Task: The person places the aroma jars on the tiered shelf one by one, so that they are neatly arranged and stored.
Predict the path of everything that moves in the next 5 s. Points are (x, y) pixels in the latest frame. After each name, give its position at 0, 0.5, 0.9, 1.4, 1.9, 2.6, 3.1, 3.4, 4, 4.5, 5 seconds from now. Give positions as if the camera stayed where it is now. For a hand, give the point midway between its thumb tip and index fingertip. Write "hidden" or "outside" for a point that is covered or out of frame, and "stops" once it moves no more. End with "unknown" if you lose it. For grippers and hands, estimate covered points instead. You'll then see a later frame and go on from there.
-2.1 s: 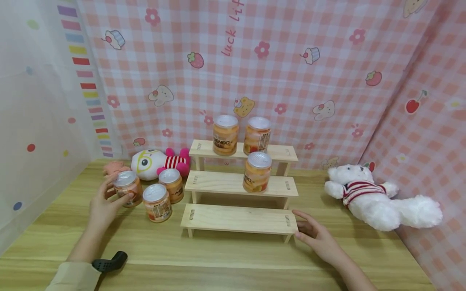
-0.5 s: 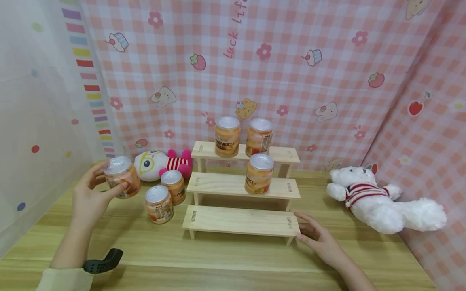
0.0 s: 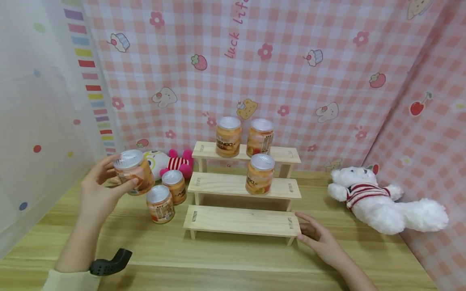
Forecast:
peach-colored aroma jar: (135, 172) (164, 170) (189, 169) (210, 169) (223, 170) stops
left hand: (132, 165) (162, 164) (186, 163) (208, 162) (220, 163) (223, 164) (218, 167) (209, 172) (177, 181) (160, 188) (160, 192)

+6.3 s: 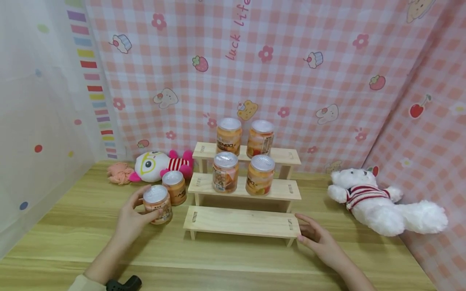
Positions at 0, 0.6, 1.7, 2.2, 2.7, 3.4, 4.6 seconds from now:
peach-colored aroma jar: (158, 205) (156, 199) (201, 206) (229, 209) (250, 212) (258, 214) (258, 214)
left hand: (159, 195) (158, 190) (201, 197) (229, 199) (250, 202) (257, 204) (229, 204)

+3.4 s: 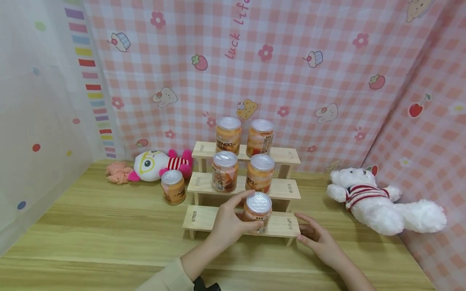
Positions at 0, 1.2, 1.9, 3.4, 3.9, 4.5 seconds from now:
orange aroma jar: (173, 187) (173, 187) (173, 187) (174, 187) (168, 186) (163, 179)
left hand: (257, 204) (229, 203) (182, 187) (174, 180) (168, 178) (164, 170)

